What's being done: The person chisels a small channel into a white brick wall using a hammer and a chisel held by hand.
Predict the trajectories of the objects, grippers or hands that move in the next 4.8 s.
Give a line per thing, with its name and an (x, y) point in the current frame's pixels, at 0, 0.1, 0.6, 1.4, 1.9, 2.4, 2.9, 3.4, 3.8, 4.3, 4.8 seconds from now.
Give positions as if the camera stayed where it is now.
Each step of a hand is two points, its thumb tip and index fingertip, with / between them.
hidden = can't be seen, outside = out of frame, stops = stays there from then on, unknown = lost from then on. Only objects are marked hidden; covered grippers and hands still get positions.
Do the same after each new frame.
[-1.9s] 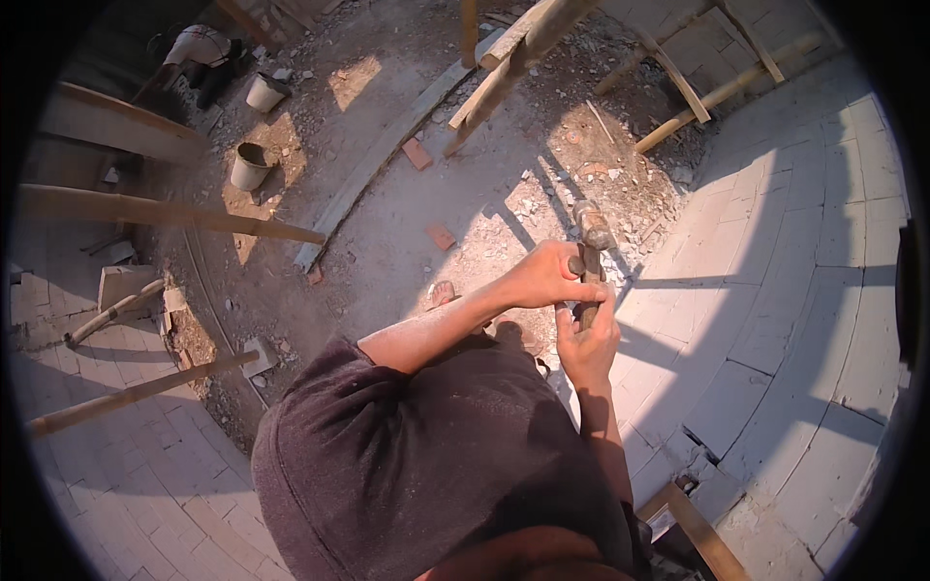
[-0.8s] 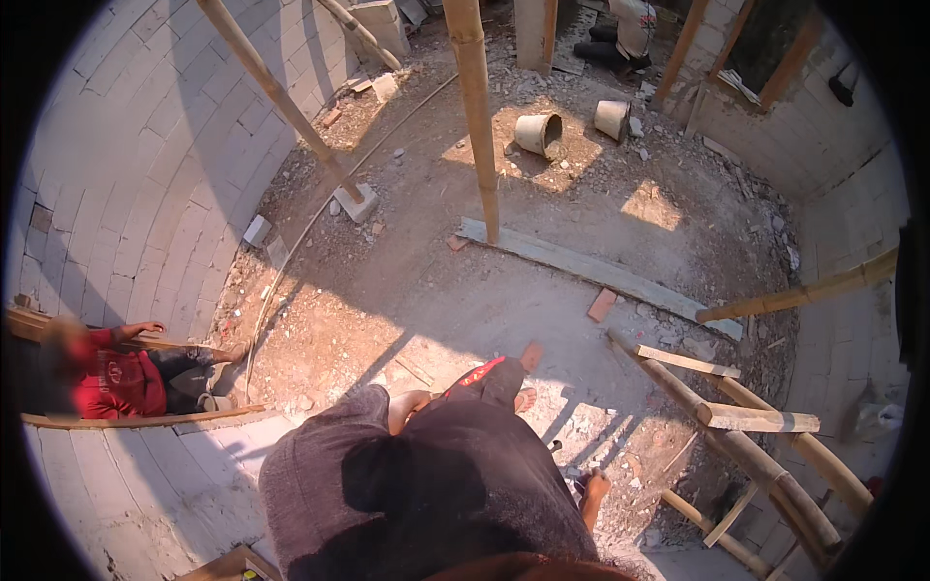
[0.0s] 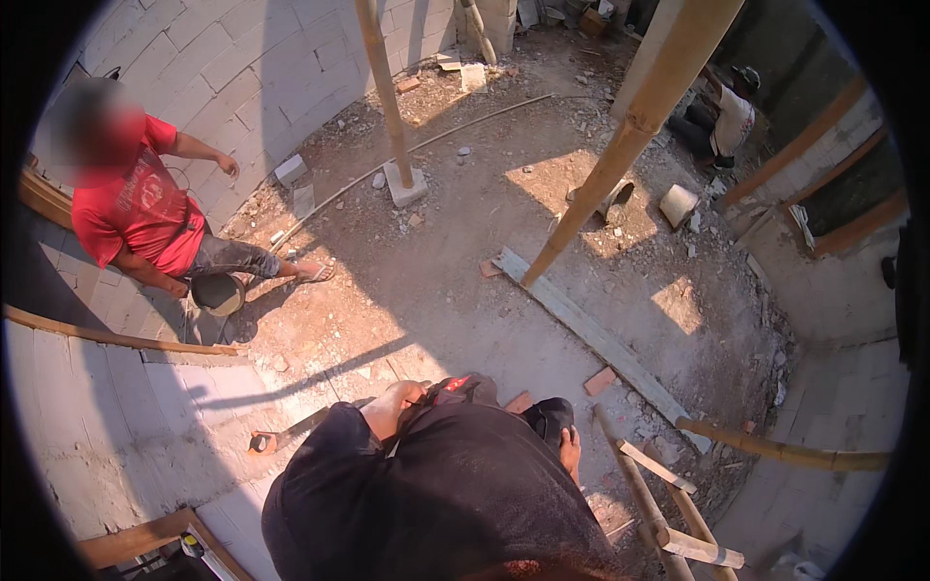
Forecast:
ball-peen hammer with wooden handle: (418, 404) (406, 415) hidden hidden hidden hidden hidden hidden (576, 273) (540, 219) (494, 199)
steel chisel with orange grip: (568, 434) (579, 420) (580, 440) (640, 411) hidden hidden hidden hidden hidden hidden hidden
left hand: (428, 405)/(424, 403) (430, 396)/(425, 394) (458, 384)/(451, 385) (567, 313)/(559, 312) (632, 307)/(625, 307) (655, 317)/(648, 315) (672, 367)/(665, 365) (648, 334)/(641, 334) (614, 284)/(608, 286) (574, 236)/(570, 240) (531, 209)/(529, 212)
right hand: (562, 429)/(571, 423) (572, 421)/(579, 414) (585, 419)/(585, 419) (646, 404)/(642, 407) (695, 410)/(687, 414) (748, 341)/(743, 347) (695, 223)/(689, 219) (625, 221)/(617, 222) (585, 173)/(582, 177) (577, 139)/(576, 144) (525, 122)/(527, 127)

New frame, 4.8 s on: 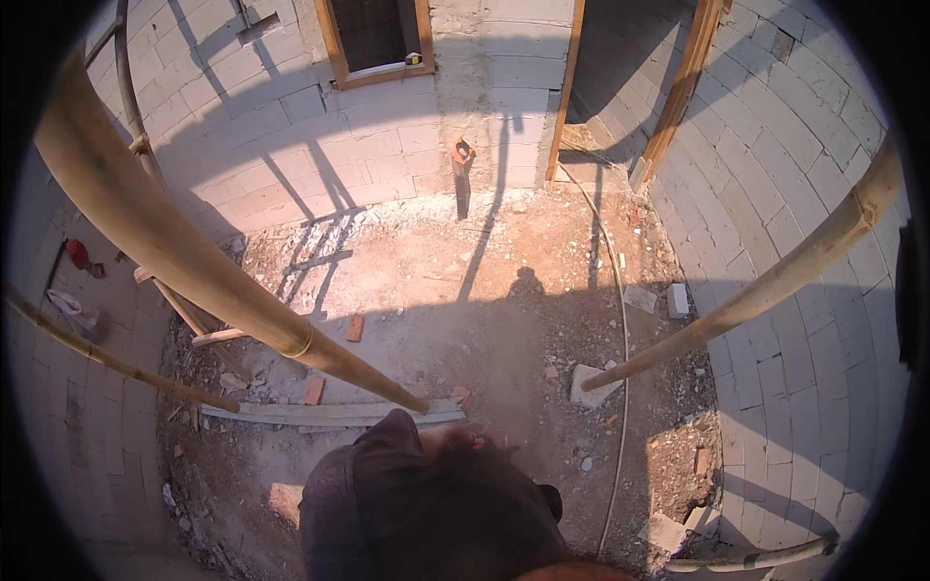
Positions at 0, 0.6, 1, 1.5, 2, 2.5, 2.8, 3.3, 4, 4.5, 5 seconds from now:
ball-peen hammer with wooden handle: (489, 412) (547, 354) (523, 286) (441, 202) (429, 165) (350, 104) (338, 120) (323, 101) (276, 66) (284, 46) (287, 38)
steel chisel with orange grip: hidden hidden hidden hidden (345, 154) (292, 64) (288, 37) (292, 23) (287, 21) (289, 18) (292, 15)
left hand: (461, 447)/(462, 446) (523, 363)/(518, 363) (520, 298)/(515, 297) (436, 216)/(433, 218) (350, 148)/(350, 150) (305, 64)/(305, 59) (297, 44)/(297, 39) (299, 32)/(297, 30) (294, 27)/(288, 27) (295, 21)/(291, 22) (299, 14)/(294, 14)
right hand: (555, 527)/(549, 528) (582, 361)/(572, 368) (527, 285)/(521, 302) (433, 205)/(430, 218) (429, 138)/(427, 151) (347, 96)/(347, 103) (336, 117)/(334, 125) (320, 98)/(320, 108) (267, 72)/(283, 66) (275, 49)/(290, 50) (280, 38)/(294, 42)

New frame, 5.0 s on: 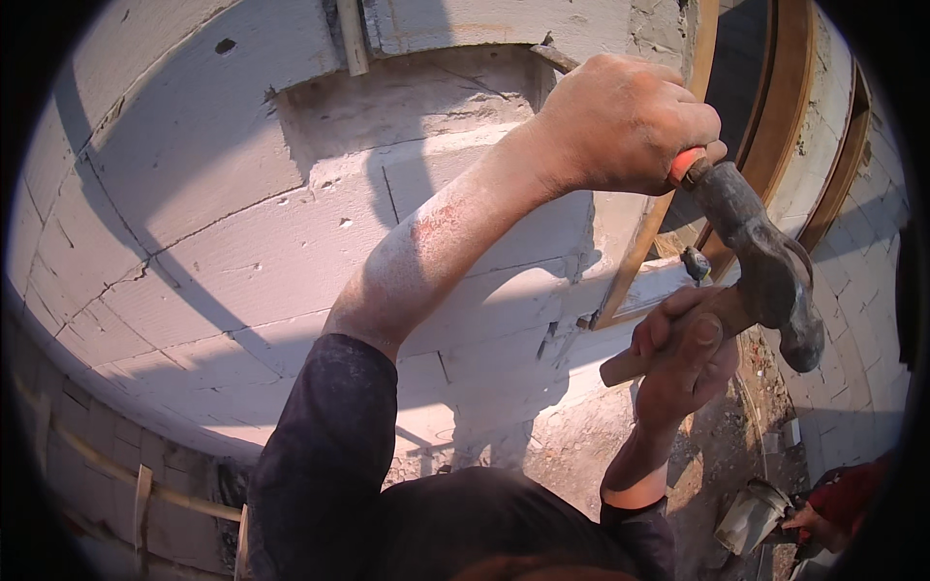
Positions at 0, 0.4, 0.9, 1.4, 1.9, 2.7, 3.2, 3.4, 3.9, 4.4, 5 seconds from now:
ball-peen hammer with wooden handle: (715, 318) (723, 370) (698, 371) (728, 320) (703, 290) (722, 317) (701, 244) (689, 223) (722, 249) (676, 203) (682, 193)
steel chisel with orange grip: (625, 119) (641, 96) (601, 130) (616, 118) (599, 106) (580, 95) (562, 91) (552, 93) (552, 103) (550, 85) (541, 86)
left hand: (703, 159)/(674, 141) (713, 181)/(690, 120) (652, 182)/(646, 159) (653, 153)/(657, 139) (627, 132)/(629, 118) (610, 110)/(605, 99) (598, 102)/(592, 87) (582, 106)/(584, 92) (597, 117)/(589, 107) (590, 102)/(591, 90) (570, 104)/(577, 95)
right hand: (725, 328)/(683, 304) (747, 377)/(698, 352) (718, 365)/(686, 345) (747, 311)/(731, 274) (729, 249)/(699, 241) (745, 287)/(719, 272) (711, 207)/(682, 203) (691, 198)/(667, 202) (737, 231)/(711, 222) (710, 210)/(681, 202) (687, 187)/(662, 196)

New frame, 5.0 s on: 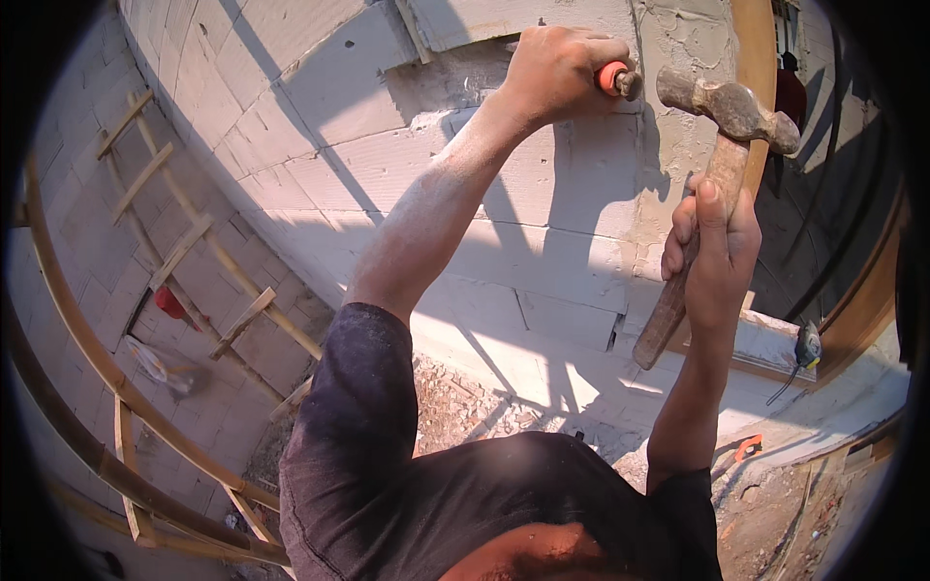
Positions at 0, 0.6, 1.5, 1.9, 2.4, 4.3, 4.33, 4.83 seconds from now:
ball-peen hammer with wooden handle: (715, 196) (685, 276) (638, 234) (630, 191) (641, 273) (615, 216) (626, 232) (665, 289)
steel chisel with orange grip: (578, 67) (518, 86) (542, 81) (530, 83) (510, 113) (496, 100) (503, 109) (535, 120)
left hand: (619, 86)/(617, 76) (554, 87)/(546, 81) (569, 91)/(570, 79) (555, 92)/(557, 82) (545, 116)/(540, 112) (541, 108)/(530, 102) (545, 112)/(533, 108) (585, 126)/(575, 119)
right hand: (714, 187)/(692, 195) (689, 259)/(670, 246) (638, 209)/(622, 202) (616, 186)/(602, 194) (640, 264)/(630, 243) (602, 207)/(595, 222) (609, 217)/(600, 230) (665, 270)/(652, 259)

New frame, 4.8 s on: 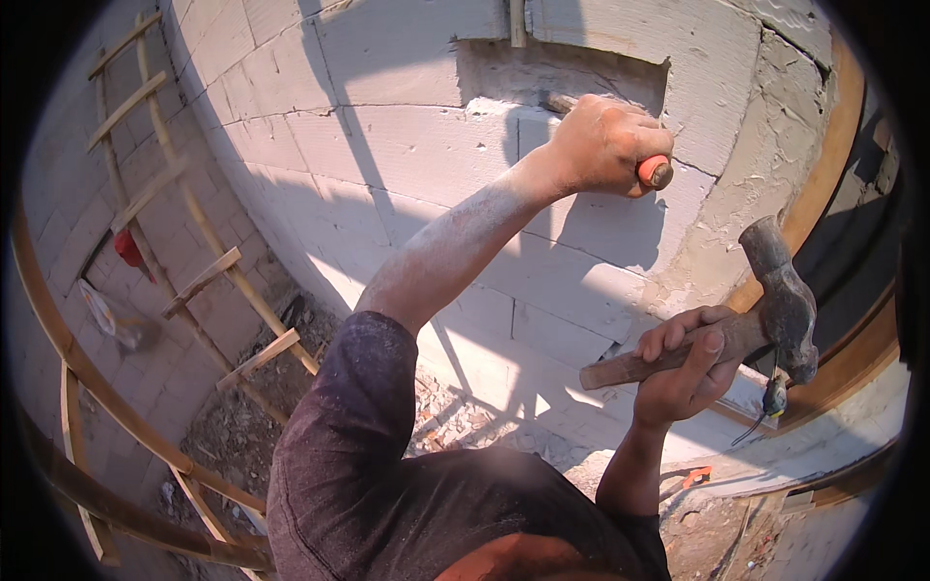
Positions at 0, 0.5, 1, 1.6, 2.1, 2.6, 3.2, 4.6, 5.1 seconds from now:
ball-peen hammer with wooden handle: (715, 343) (661, 257) (722, 315) (707, 277) (785, 408) (792, 417) (768, 361) (721, 260) (785, 380)
steel chisel with orange grip: (613, 142) (572, 122) (602, 114) (586, 118) (691, 163) (674, 157) (661, 154) (639, 135) (699, 144)
left hand: (660, 165)/(655, 157) (614, 143)/(608, 132) (633, 132)/(636, 124) (632, 143)/(627, 137) (729, 191)/(729, 184) (709, 176)/(711, 173) (698, 176)/(694, 170) (677, 160)/(674, 148) (742, 180)/(734, 169)
right hand: (723, 329)/(705, 313) (654, 257)/(643, 260) (723, 298)/(705, 284) (707, 266)/(692, 265) (793, 413)/(780, 370) (801, 424)/(790, 375) (747, 337)/(733, 321) (710, 275)/(698, 281) (789, 371)/(772, 346)

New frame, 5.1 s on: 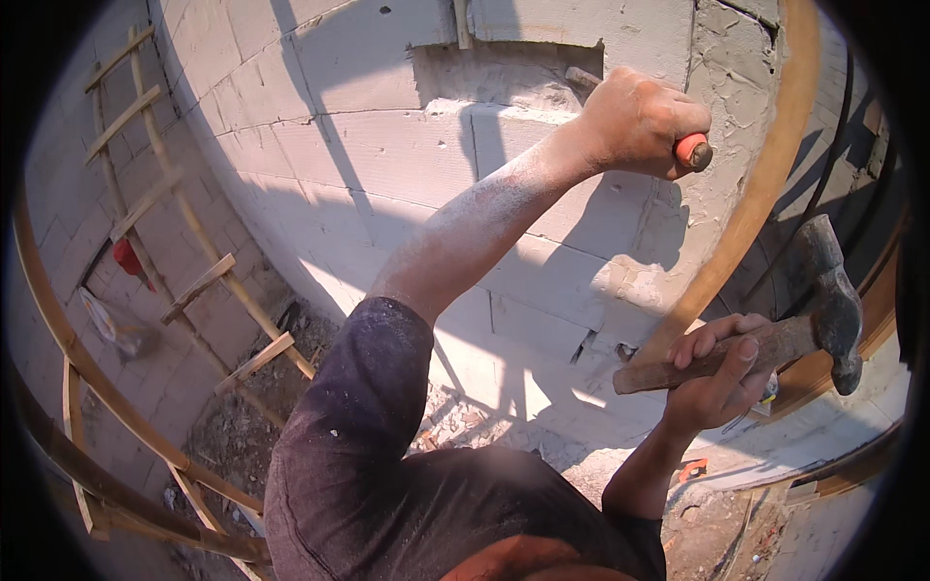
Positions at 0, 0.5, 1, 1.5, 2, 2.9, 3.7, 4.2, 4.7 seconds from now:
ball-peen hammer with wooden handle: (756, 350) (742, 332) (751, 333) (701, 270) (683, 225) (720, 281) (720, 295) (742, 313) (682, 268)
steel chisel with orange grip: (645, 119) (633, 112) (606, 106) (603, 103) (602, 97) (584, 110) (587, 114) (570, 118) (542, 114)
left hand: (694, 151)/(683, 140) (669, 137)/(666, 124) (646, 121)/(646, 116) (636, 121)/(640, 114) (643, 116)/(641, 104) (634, 130)/(622, 125) (624, 132)/(615, 123) (619, 132)/(603, 127) (585, 121)/(572, 113)
right hand: (758, 338)/(739, 316) (724, 301)/(709, 292) (749, 320)/(723, 307) (678, 271)/(665, 276) (697, 236)/(681, 244) (709, 260)/(688, 259) (689, 261)/(673, 263) (746, 297)/(721, 288) (645, 250)/(635, 263)

